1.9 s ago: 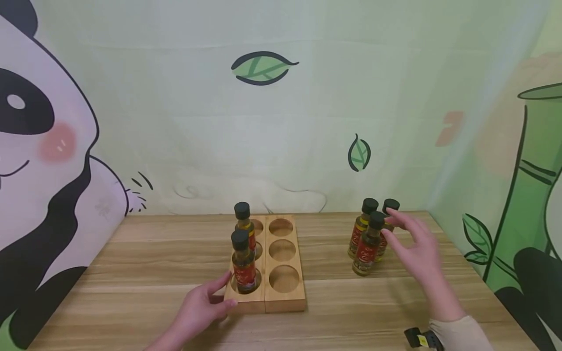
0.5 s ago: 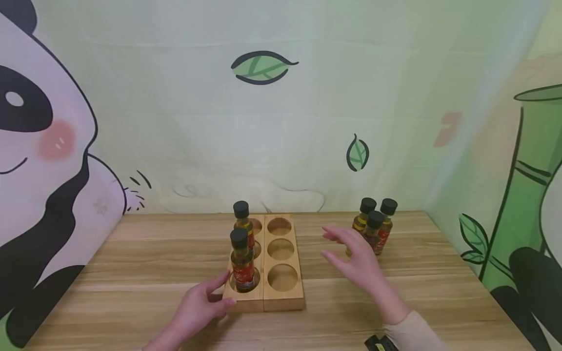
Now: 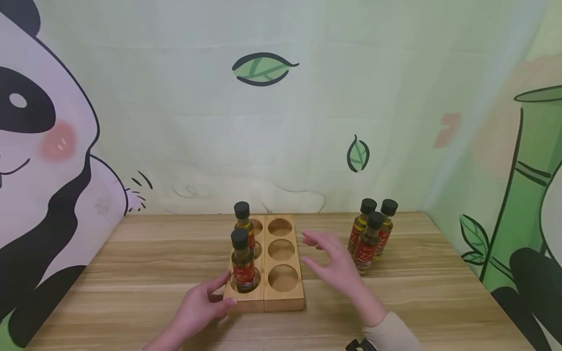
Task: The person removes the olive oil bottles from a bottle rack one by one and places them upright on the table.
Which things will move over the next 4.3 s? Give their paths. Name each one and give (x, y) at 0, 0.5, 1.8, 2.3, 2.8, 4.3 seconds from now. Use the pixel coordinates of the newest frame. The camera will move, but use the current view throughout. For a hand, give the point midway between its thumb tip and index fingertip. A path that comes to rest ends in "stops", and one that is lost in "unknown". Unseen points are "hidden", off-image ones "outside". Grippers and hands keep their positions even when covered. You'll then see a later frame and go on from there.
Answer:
olive oil bottle with red label and black cap: (243, 263) (243, 263) (243, 263) (243, 263) (243, 264) (264, 250)
right hand: (297, 240) (274, 245) (240, 234) (238, 232) (238, 234) (263, 218)

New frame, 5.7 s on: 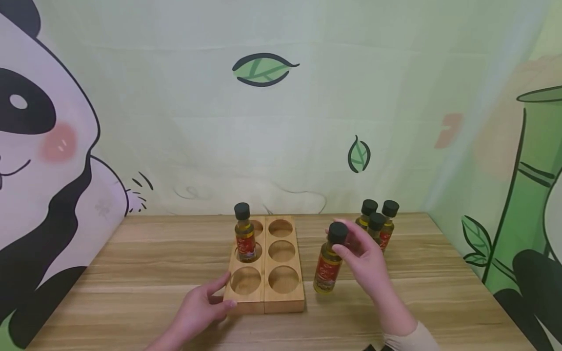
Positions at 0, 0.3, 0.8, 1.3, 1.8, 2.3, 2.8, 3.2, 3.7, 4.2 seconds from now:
olive oil bottle with red label and black cap: (329, 260) (343, 265) (366, 267) (382, 264) (391, 258) (391, 252) stops
right hand: (327, 228) (341, 231) (363, 232) (381, 229) (388, 225) stops

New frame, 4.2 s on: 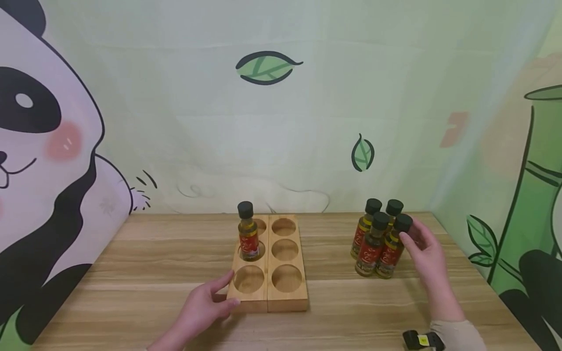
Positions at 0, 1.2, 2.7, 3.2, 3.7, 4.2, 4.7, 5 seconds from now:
right hand: (391, 221) (394, 233) (335, 254) (318, 252) (297, 247) (278, 236) (265, 223) (257, 217)

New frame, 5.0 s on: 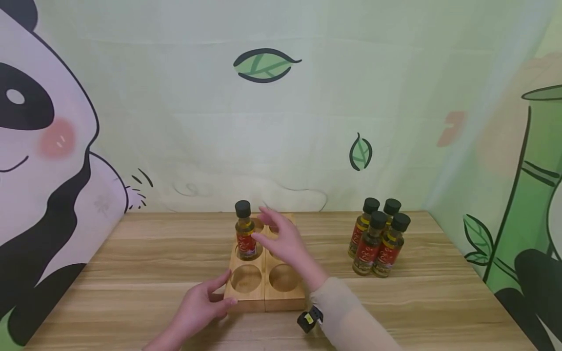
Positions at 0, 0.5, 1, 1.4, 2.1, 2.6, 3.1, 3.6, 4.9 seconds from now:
olive oil bottle with red label and black cap: (246, 233) (246, 233) (246, 233) (245, 233) (247, 234) (250, 228) (257, 227) (276, 234) (335, 245)
right hand: (255, 216) (248, 211) (243, 206) (241, 206) (242, 206) (246, 201) (254, 199) (274, 202) (335, 211)

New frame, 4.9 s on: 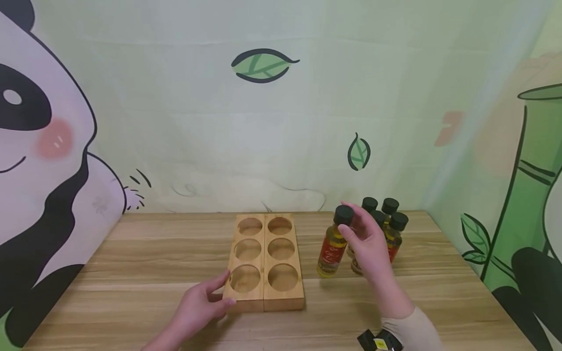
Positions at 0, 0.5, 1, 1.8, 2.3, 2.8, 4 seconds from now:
olive oil bottle with red label and black cap: (334, 245) (351, 252) (366, 257) (382, 259) stops
right hand: (333, 211) (350, 218) (366, 222) (381, 225) (382, 228) stops

